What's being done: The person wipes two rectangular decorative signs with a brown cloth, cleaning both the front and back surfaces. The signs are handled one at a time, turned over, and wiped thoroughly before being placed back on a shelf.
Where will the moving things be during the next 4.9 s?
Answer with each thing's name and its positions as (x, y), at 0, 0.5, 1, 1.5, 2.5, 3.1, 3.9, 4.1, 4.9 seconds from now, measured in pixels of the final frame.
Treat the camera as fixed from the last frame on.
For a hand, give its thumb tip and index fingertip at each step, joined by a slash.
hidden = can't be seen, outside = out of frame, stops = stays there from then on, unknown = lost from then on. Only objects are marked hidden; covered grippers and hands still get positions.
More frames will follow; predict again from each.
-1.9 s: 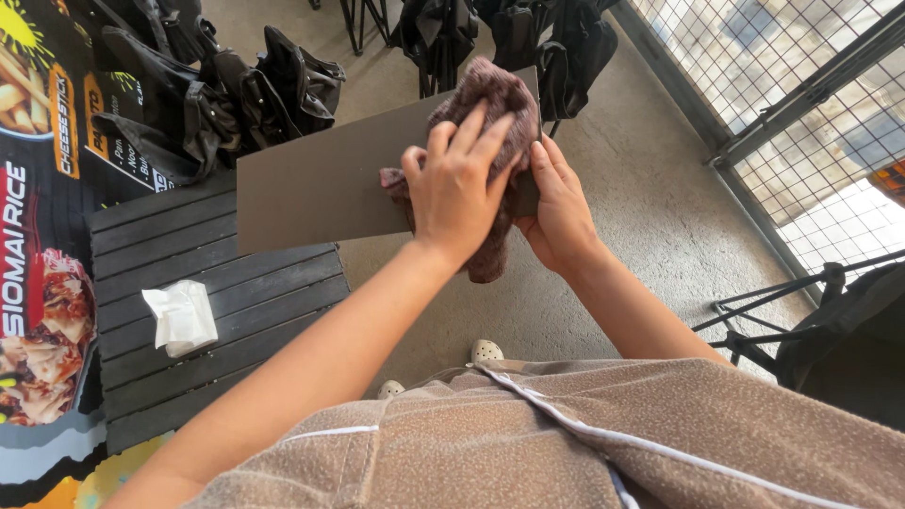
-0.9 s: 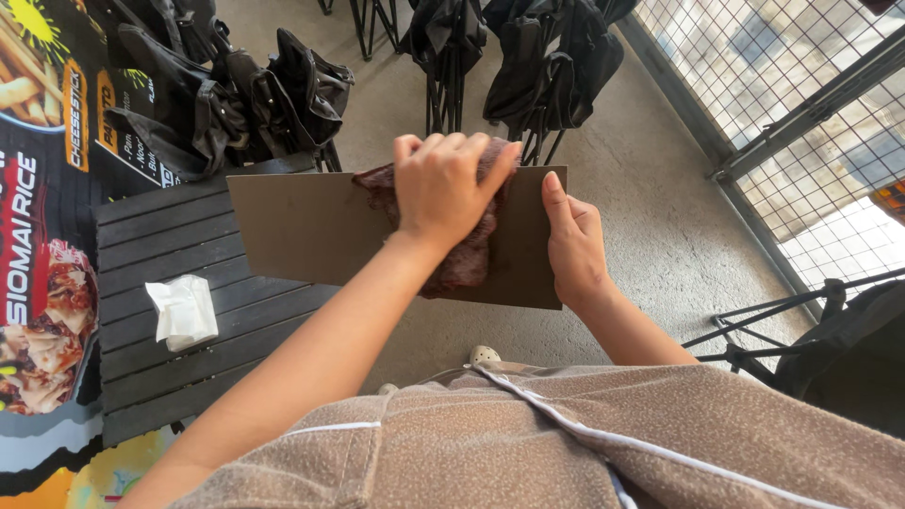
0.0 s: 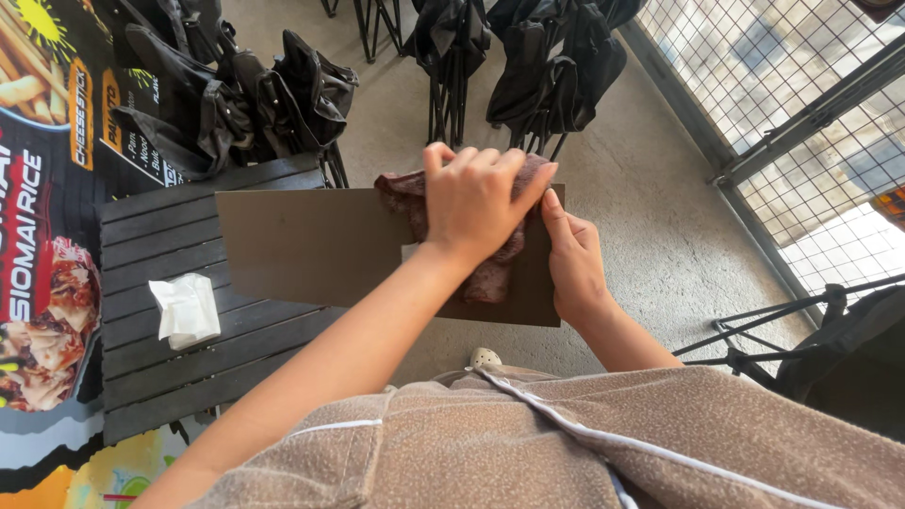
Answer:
rectangular decorative sign: (389, 250) (423, 249) (409, 227) (472, 226) (466, 249) (506, 250) (508, 209) (499, 191) (391, 223)
brown cloth: (478, 223) (283, 223) (456, 201) (302, 196) (414, 129) (418, 167) (411, 179) (399, 167) (420, 160)
left hand: (545, 168)/(511, 179) (331, 152)/(308, 167) (522, 150)/(491, 148) (292, 118)/(276, 133) (492, 51)/(455, 85) (428, 96)/(411, 116) (353, 108)/(377, 127) (327, 121)/(366, 123) (510, 126)/(473, 153)
right hand: (552, 198)/(519, 212) (601, 190)/(562, 211) (592, 178)/(555, 198) (671, 170)/(624, 192) (484, 203)/(479, 189) (520, 175)/(510, 179) (573, 136)/(554, 137) (577, 141)/(555, 128) (513, 172)/(481, 194)

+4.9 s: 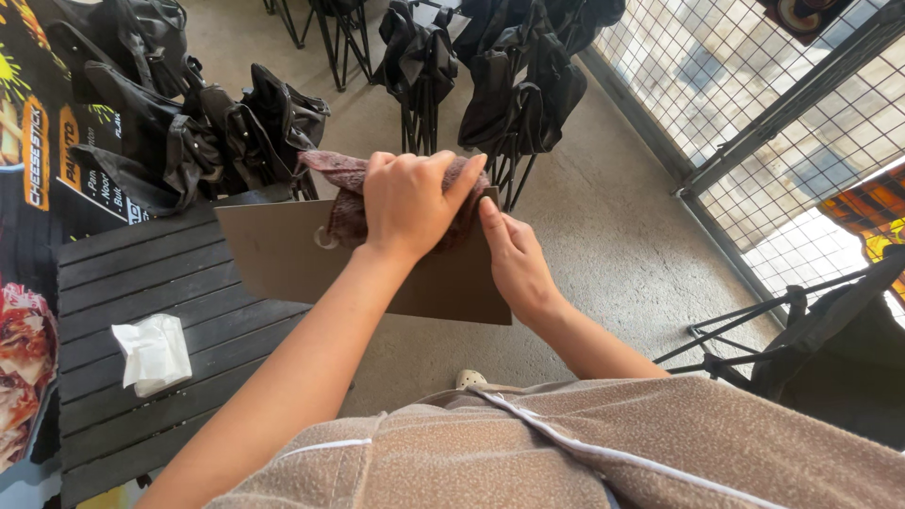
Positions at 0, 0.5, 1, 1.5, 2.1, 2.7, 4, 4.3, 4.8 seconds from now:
rectangular decorative sign: (371, 257) (410, 264) (434, 257) (342, 185) (404, 211) (420, 206) (391, 201) (444, 213) (420, 249)
brown cloth: (396, 195) (263, 221) (131, 214) (514, 238) (334, 172) (257, 176) (329, 258) (322, 305) (502, 194)
left hand: (482, 159)/(448, 186) (307, 173)/(284, 182) (50, 172)/(75, 176) (561, 248)/(546, 203) (366, 166)/(341, 171) (272, 163)/(247, 163) (307, 207)/(320, 205) (305, 230)/(306, 251) (563, 181)/(525, 146)
right hand: (488, 202)/(458, 224) (586, 202)/(546, 225) (609, 210)/(571, 223) (563, 203)/(531, 182) (594, 199)/(556, 200) (620, 177)/(573, 180) (563, 203)/(534, 204) (600, 187)/(572, 197) (541, 193)/(524, 203)

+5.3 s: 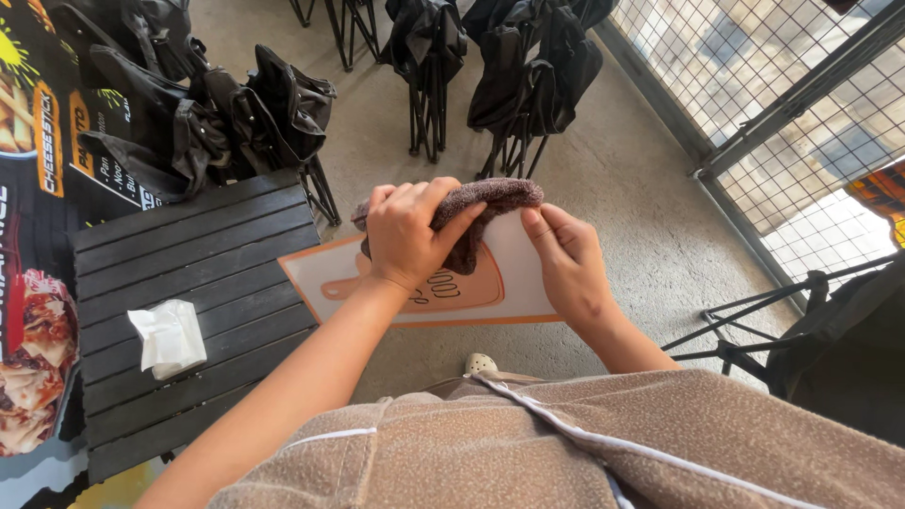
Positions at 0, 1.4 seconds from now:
rectangular decorative sign: (424, 271) (382, 248)
brown cloth: (452, 219) (454, 167)
left hand: (478, 203)/(453, 190) (484, 129)/(454, 143)
right hand: (523, 208)/(507, 218) (537, 178)/(514, 179)

